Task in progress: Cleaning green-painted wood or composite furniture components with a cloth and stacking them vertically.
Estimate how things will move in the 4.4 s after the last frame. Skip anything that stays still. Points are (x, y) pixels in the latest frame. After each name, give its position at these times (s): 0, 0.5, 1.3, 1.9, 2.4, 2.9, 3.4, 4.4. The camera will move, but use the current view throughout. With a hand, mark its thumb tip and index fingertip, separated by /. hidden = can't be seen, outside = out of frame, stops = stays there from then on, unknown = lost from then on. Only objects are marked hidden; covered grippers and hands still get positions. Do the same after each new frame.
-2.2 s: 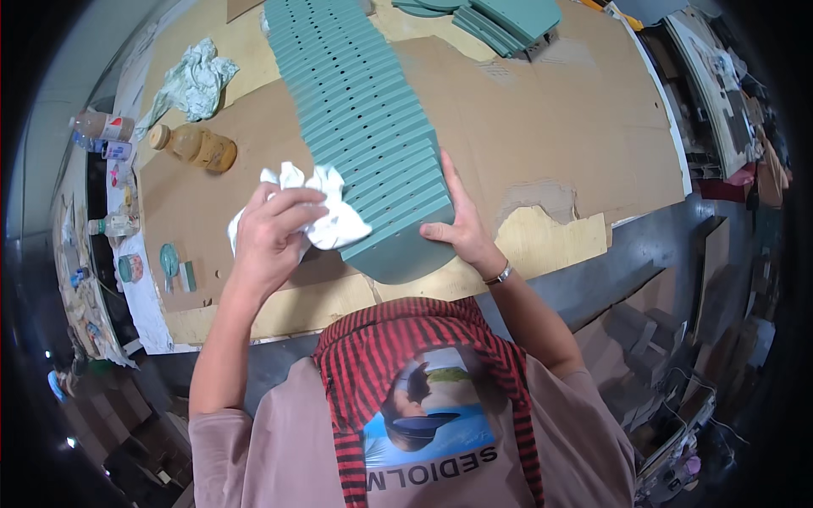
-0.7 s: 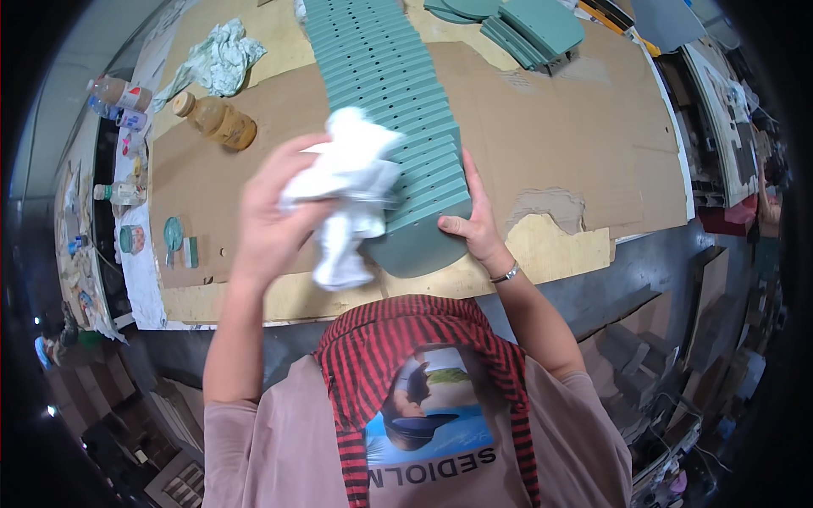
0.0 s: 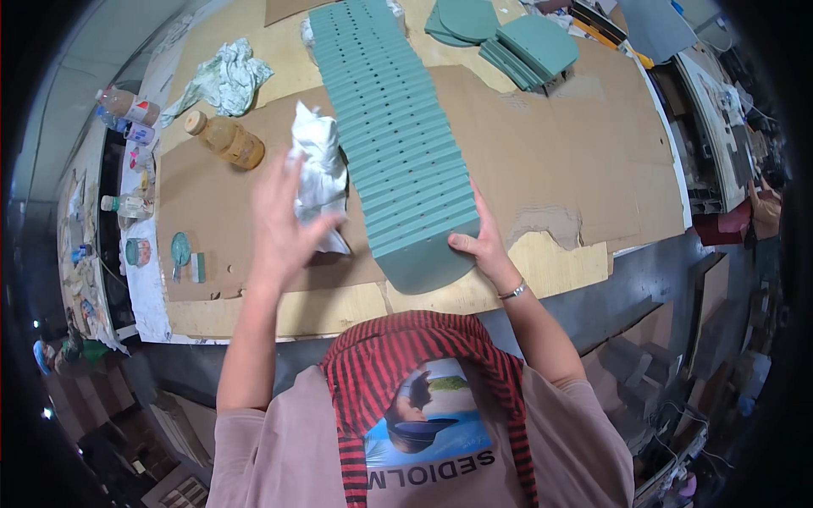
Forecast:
white cloth: (319, 171) (297, 173) (297, 173) (297, 173) (297, 173) (297, 173) (320, 186) (291, 182)
left hand: (337, 215)/(299, 150) (338, 210)/(335, 191) (359, 128)/(363, 123) (372, 122)/(362, 123) (372, 120)/(364, 118) (359, 125)/(361, 120) (298, 204)/(300, 175) (352, 172)/(344, 154)
right hand: (446, 235)/(464, 173) (445, 228)/(457, 165) (447, 233)/(458, 168) (445, 229)/(457, 164) (445, 226)/(455, 162) (442, 231)/(455, 163) (444, 231)/(456, 166) (460, 123)/(455, 109)

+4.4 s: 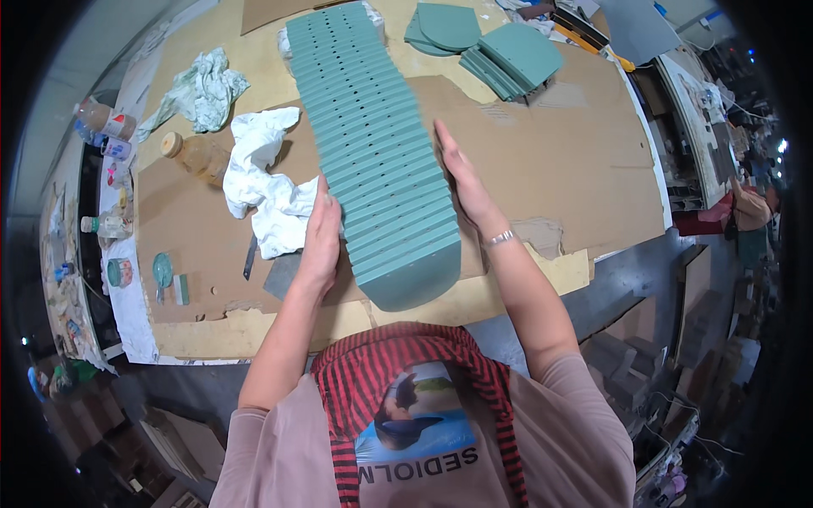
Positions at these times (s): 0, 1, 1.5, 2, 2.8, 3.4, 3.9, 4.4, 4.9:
long stack of green panels: (375, 155) (377, 150) (371, 151) (388, 136) (392, 143) (356, 165) stops
metal blade with green putty tip: (161, 283) (161, 283) (161, 283) (153, 293) (150, 234) (360, 74) (397, 72) (402, 77) (401, 77)
left hand: (336, 191)/(326, 170) (350, 257)/(355, 228) (319, 254)/(310, 218) (162, 295)/(160, 292) (158, 248)/(162, 245) (317, 80)/(317, 74) (358, 75)/(356, 76) stops
right hand: (445, 141)/(438, 123) (465, 221)/(445, 202) (447, 251)/(451, 196) (455, 261)/(468, 218) (442, 268)/(450, 235) (421, 284)/(451, 214) unknown

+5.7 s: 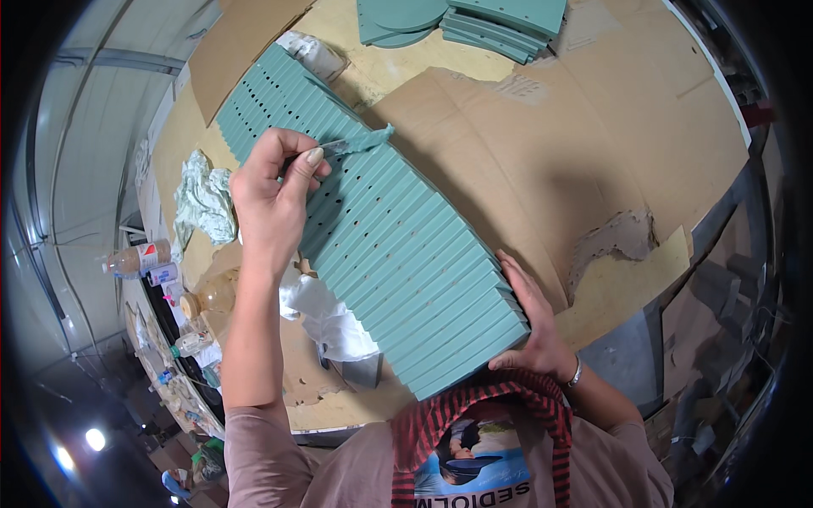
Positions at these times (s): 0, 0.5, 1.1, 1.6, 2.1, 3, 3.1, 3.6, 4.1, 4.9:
long stack of green panels: (379, 226) (379, 226) (379, 226) (379, 226) (379, 226) (379, 226) (379, 226) (379, 226) (379, 226) (403, 232)
metal blade with green putty tip: (346, 145) (343, 155) (344, 170) (352, 183) (347, 192) (313, 253) (313, 259) (312, 296) (345, 343) (359, 329)
left hand: (312, 148)/(313, 151) (310, 153)/(308, 155) (309, 171)/(307, 172) (319, 183)/(318, 186) (310, 195)/(307, 195) (284, 270)/(285, 266) (287, 275)/(288, 270) (300, 318)/(302, 310) (352, 361)/(353, 349) (365, 350)/(361, 330)

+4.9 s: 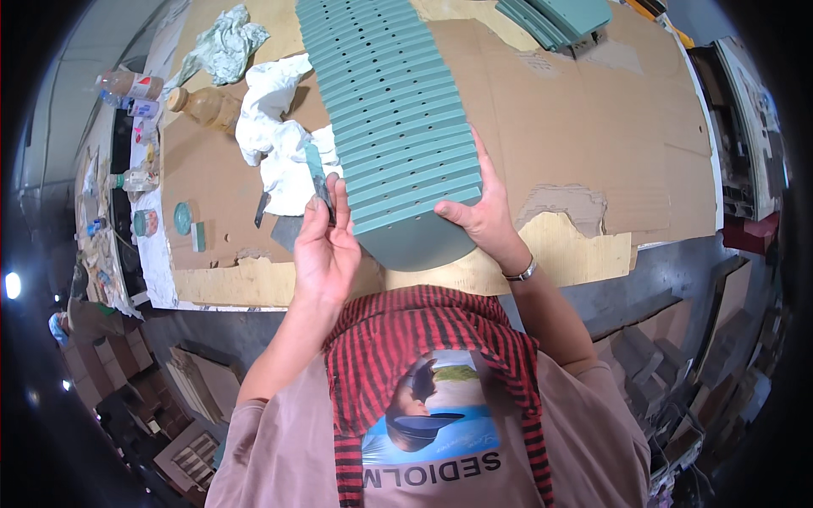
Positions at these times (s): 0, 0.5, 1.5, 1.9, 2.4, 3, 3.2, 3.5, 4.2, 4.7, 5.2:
long stack of green panels: (394, 117) (391, 102) (394, 81) stops
metal blade with green putty tip: (318, 175) (308, 166) (291, 126) (301, 123) (302, 121) (310, 82) (314, 76) (314, 75) (320, 73) (314, 72) (260, 158)
left hand: (313, 197)/(318, 179) (302, 193)/(303, 193) (279, 150)/(283, 147) (286, 145)/(288, 144) (289, 143)/(291, 141) (281, 93)/(285, 90) (288, 86)/(288, 84) (289, 85)/(289, 83) (295, 87)/(294, 86) (292, 88)/(292, 88) (246, 168)/(248, 166)
right hand: (430, 205)/(468, 121) (433, 213)/(471, 127) (450, 228)/(482, 144) stops

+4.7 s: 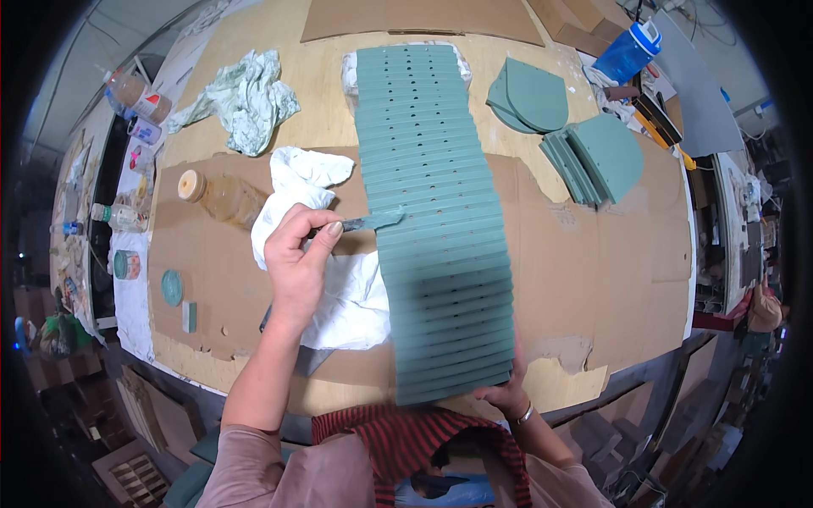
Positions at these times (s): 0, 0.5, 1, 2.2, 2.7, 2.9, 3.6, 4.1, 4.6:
long stack of green panels: (436, 218) (431, 216) (447, 220) (435, 232) (437, 232) (436, 233) (433, 238) (432, 226) (432, 226)
metal blade with green putty tip: (371, 221) (277, 283) (172, 308) stops
small green and gray sponge block: (189, 316) (189, 316) (189, 316) (359, 184) (392, 149) (453, 137) (431, 120) (349, 387) (325, 462)
left hand: (337, 224)/(336, 223) (264, 284)/(266, 281) (172, 308)/(172, 307) (342, 184)/(349, 157) (361, 149)/(381, 132) (403, 136)/(426, 124) (395, 130)/(407, 103) (321, 330)/(353, 303) (314, 420)/(331, 394)
right hand: (471, 391)/(498, 313) (475, 383)/(500, 314) (515, 352)/(527, 303) (473, 377)/(491, 325) (470, 391)/(501, 321) unknown

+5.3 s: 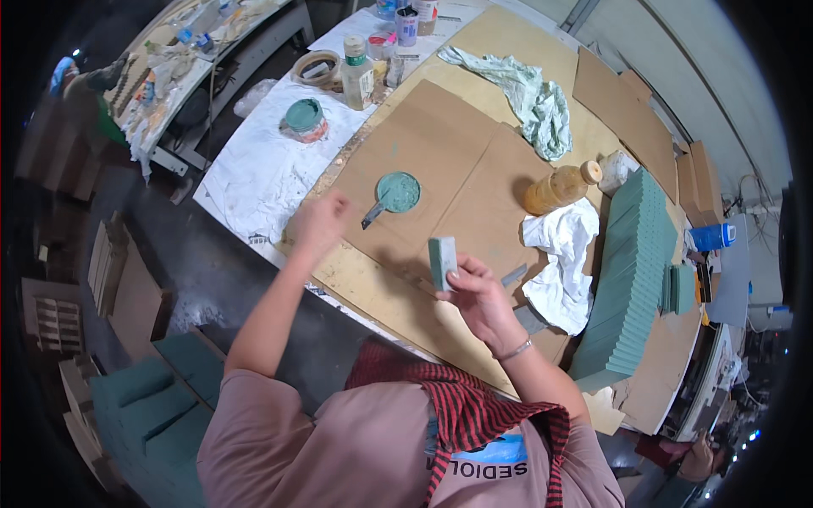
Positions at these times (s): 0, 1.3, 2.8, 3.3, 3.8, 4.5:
small green and gray sponge block: (442, 263) (323, 128) (307, 119) (333, 135) (367, 153) (492, 229)
left hand: (348, 203)/(340, 202) (280, 126)/(281, 125) (293, 144)/(292, 145) (290, 133)/(289, 133) (340, 157)/(352, 151) (488, 230)/(495, 212)
right hand: (451, 270)/(444, 258) (326, 124)/(327, 130) (321, 115)/(319, 122) (346, 131)/(340, 137) (381, 157)/(366, 154) (556, 351)/(557, 336)

